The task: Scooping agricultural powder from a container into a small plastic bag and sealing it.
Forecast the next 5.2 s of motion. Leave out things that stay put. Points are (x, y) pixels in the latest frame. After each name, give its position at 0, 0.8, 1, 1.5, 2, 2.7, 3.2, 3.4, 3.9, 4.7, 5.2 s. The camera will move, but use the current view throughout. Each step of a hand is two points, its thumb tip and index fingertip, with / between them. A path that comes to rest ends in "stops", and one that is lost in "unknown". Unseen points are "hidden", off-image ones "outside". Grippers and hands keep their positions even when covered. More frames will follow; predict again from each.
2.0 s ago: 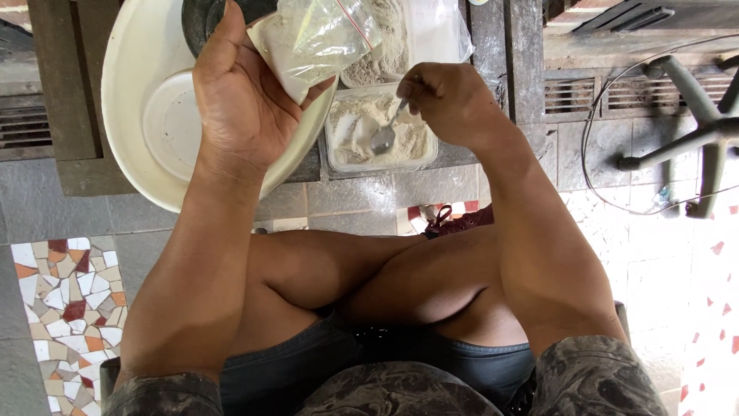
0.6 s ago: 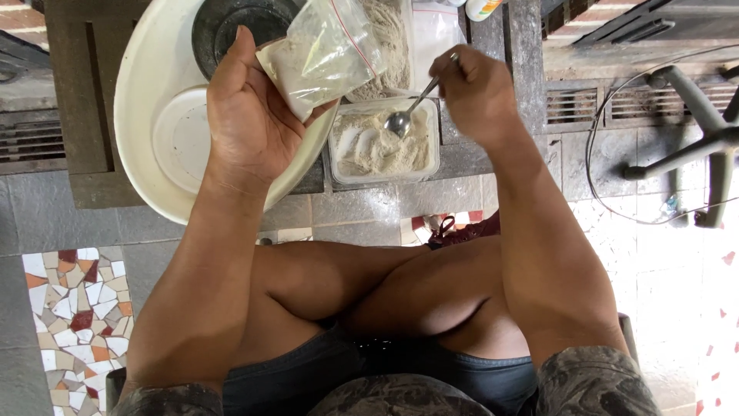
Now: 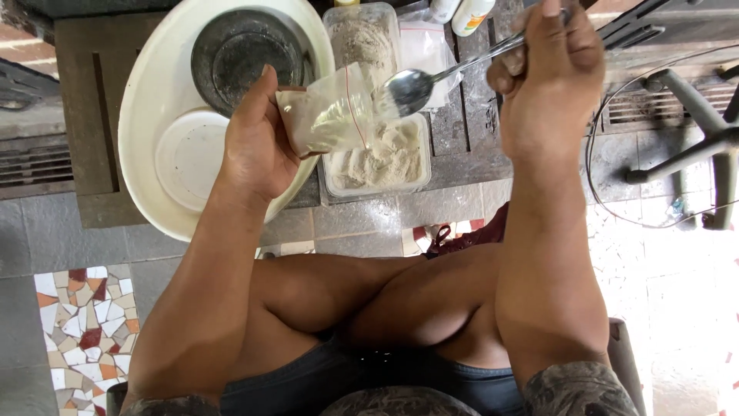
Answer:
small clear zip bag with powder: (329, 111) (332, 112) (337, 113) (349, 109) (305, 69) (308, 77) (309, 77) (309, 76) (309, 78) (317, 92) (325, 111)
metal spoon: (462, 66) (445, 69) (441, 74) (429, 69) (415, 99) (387, 117) (386, 123) (385, 124) (400, 111) (447, 83) (459, 54)
left hand: (268, 71)/(303, 100) (271, 71)/(308, 92) (279, 76)/(312, 94) (291, 87)/(329, 91) (253, 67)/(282, 57) (249, 68)/(286, 59) (244, 67)/(291, 59) (244, 66)/(290, 56) (241, 66)/(293, 57) (251, 66)/(300, 73) (264, 74)/(303, 90)
right hand: (548, 6)/(524, 33) (520, 17)/(491, 47) (502, 32)/(481, 50) (481, 43)/(464, 55) (457, 68)/(438, 69) (406, 92)/(400, 101) (400, 99)/(396, 108) (398, 98)/(396, 113) (422, 85)/(412, 94) (514, 26)/(489, 59) (565, 6)/(520, 32)

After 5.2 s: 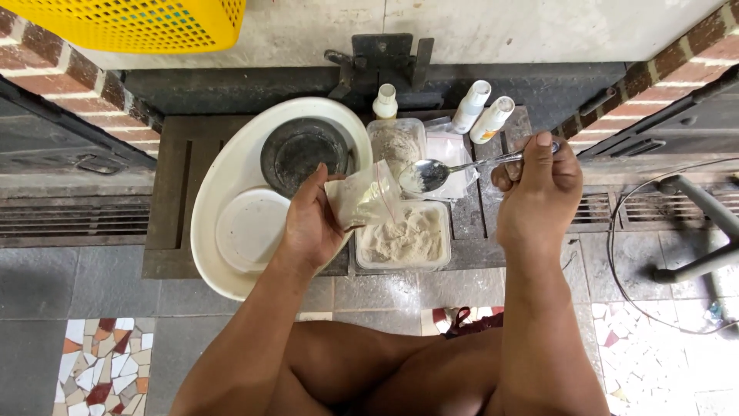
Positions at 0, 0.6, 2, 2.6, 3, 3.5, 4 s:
small clear zip bag with powder: (364, 196) (367, 194) (355, 172) (358, 173) (360, 185) (366, 196) (368, 197)
metal spoon: (473, 164) (468, 166) (426, 201) (425, 201) (461, 180) (477, 167) (467, 167)
left hand: (321, 167)/(348, 180) (324, 167)/(349, 180) (308, 160)/(341, 166) (309, 161)/(343, 168) (312, 161)/(343, 172) (321, 164)/(348, 180) (323, 164)/(350, 181)
right hand: (552, 138)/(519, 153) (534, 144)/(504, 156) (447, 183)/(439, 187) (450, 183)/(437, 189) (510, 149)/(485, 161) (548, 137)/(520, 150) (526, 140)/(500, 153)

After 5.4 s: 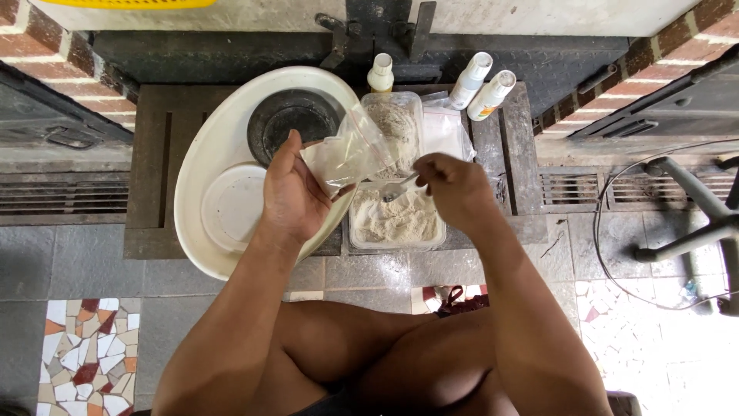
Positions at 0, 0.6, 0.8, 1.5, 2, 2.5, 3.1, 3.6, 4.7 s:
small clear zip bag with powder: (346, 153) (347, 153) (348, 154) (365, 175) (369, 179) (371, 179) (347, 153) (350, 156) (358, 166)
metal spoon: (404, 181) (402, 183) (419, 175) (477, 145) (474, 145) (443, 154) (442, 169) (429, 178) (482, 138)
left hand: (290, 130)/(327, 144) (291, 130)/(330, 142) (291, 130)/(330, 143) (318, 142)/(346, 158) (324, 144)/(353, 162) (326, 145)/(355, 162) (292, 127)/(330, 141) (295, 133)/(334, 145) (307, 136)/(337, 151)
right hand: (424, 169)/(413, 170) (417, 170)/(409, 172) (443, 157)/(431, 161) (549, 121)/(524, 129) (539, 121)/(511, 131) (484, 145)/(466, 151) (464, 153)/(449, 153) (442, 169)/(435, 169) (562, 114)/(535, 120)

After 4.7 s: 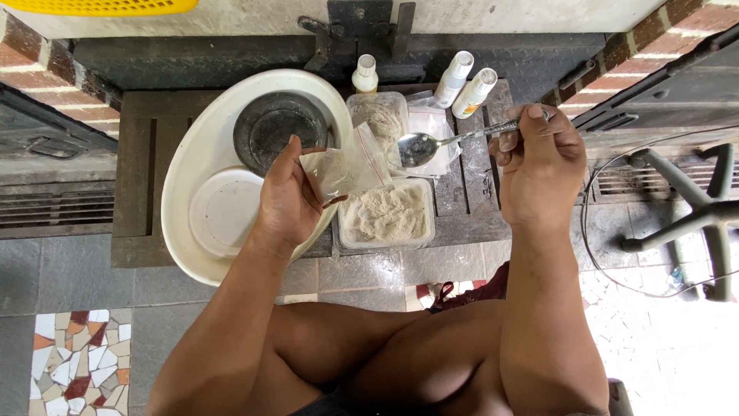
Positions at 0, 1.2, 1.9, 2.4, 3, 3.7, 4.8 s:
small clear zip bag with powder: (345, 166) (352, 174) (334, 155) stops
metal spoon: (464, 135) (435, 149) (421, 176) (410, 196) (393, 196) (391, 188) (415, 180)
left hand: (293, 138)/(324, 152) (302, 143)/(337, 158) (275, 128)/(315, 143) stops
right hand: (541, 109)/(515, 116) (484, 145)/(466, 150) (436, 162)/(424, 166) (426, 179)/(414, 180) (408, 187)/(395, 183) (411, 182)/(396, 178) (428, 168)/(421, 167)

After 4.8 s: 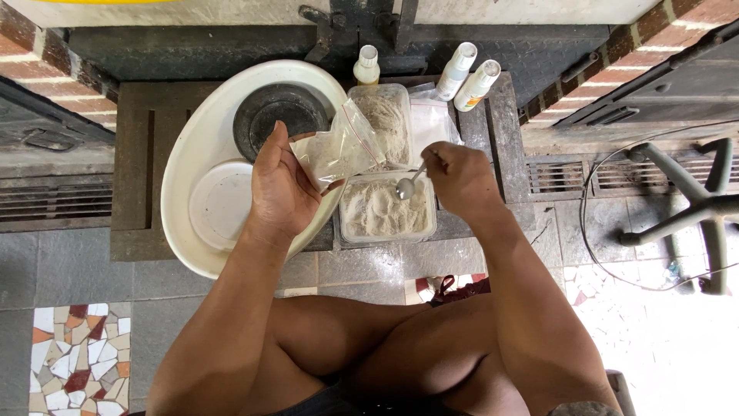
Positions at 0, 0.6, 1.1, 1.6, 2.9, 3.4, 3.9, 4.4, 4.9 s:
small clear zip bag with powder: (337, 148) (337, 149) (339, 153) (349, 167) (367, 176) (356, 169) (330, 152) stops
metal spoon: (417, 173) (409, 176) (437, 157) (465, 135) (439, 146) (462, 142) (412, 168) (392, 177) (409, 172)
left hand: (278, 120)/(318, 134) (279, 121)/(318, 135) (283, 121)/(318, 134) (300, 131)/(332, 149) (318, 143)/(354, 162) (303, 137)/(344, 155) (268, 122)/(314, 139) stops
right hand: (430, 161)/(423, 160) (428, 163)/(418, 166) (475, 129)/(459, 140) (534, 104)/(511, 115) (487, 130)/(467, 140) (532, 120)/(509, 123) (438, 148)/(424, 149) (406, 159)/(400, 162) (423, 157)/(416, 161)

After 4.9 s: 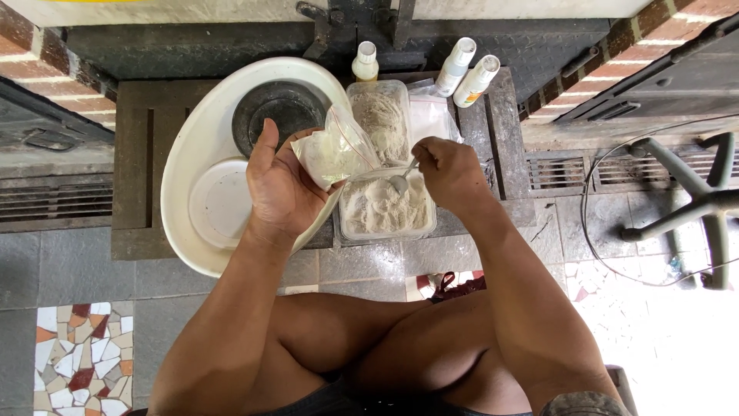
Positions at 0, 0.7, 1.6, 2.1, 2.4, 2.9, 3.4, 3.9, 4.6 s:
small clear zip bag with powder: (334, 149) (339, 154) (353, 171) (362, 173) (367, 174) (341, 155) (336, 150) (351, 156) (356, 158)
metal spoon: (409, 169) (431, 155) (465, 133) (445, 144) (426, 155) (481, 127) (420, 171) (425, 175) hidden
left hand: (265, 119)/(317, 134) (275, 122)/(321, 141) (297, 132)/(336, 154) (307, 137)/(347, 158) (306, 141)/(351, 161) (280, 131)/(323, 141) (269, 124)/(317, 138) (287, 129)/(329, 148) (295, 132)/(335, 148)
right hand: (423, 154)/(416, 157) (455, 137)/(442, 141) (528, 100)/(507, 112) (491, 123)/(472, 133) (464, 145)/(449, 153) (555, 111)/(531, 119) (437, 166)/(435, 167) (444, 140)/(456, 126) (385, 157)/(388, 158)

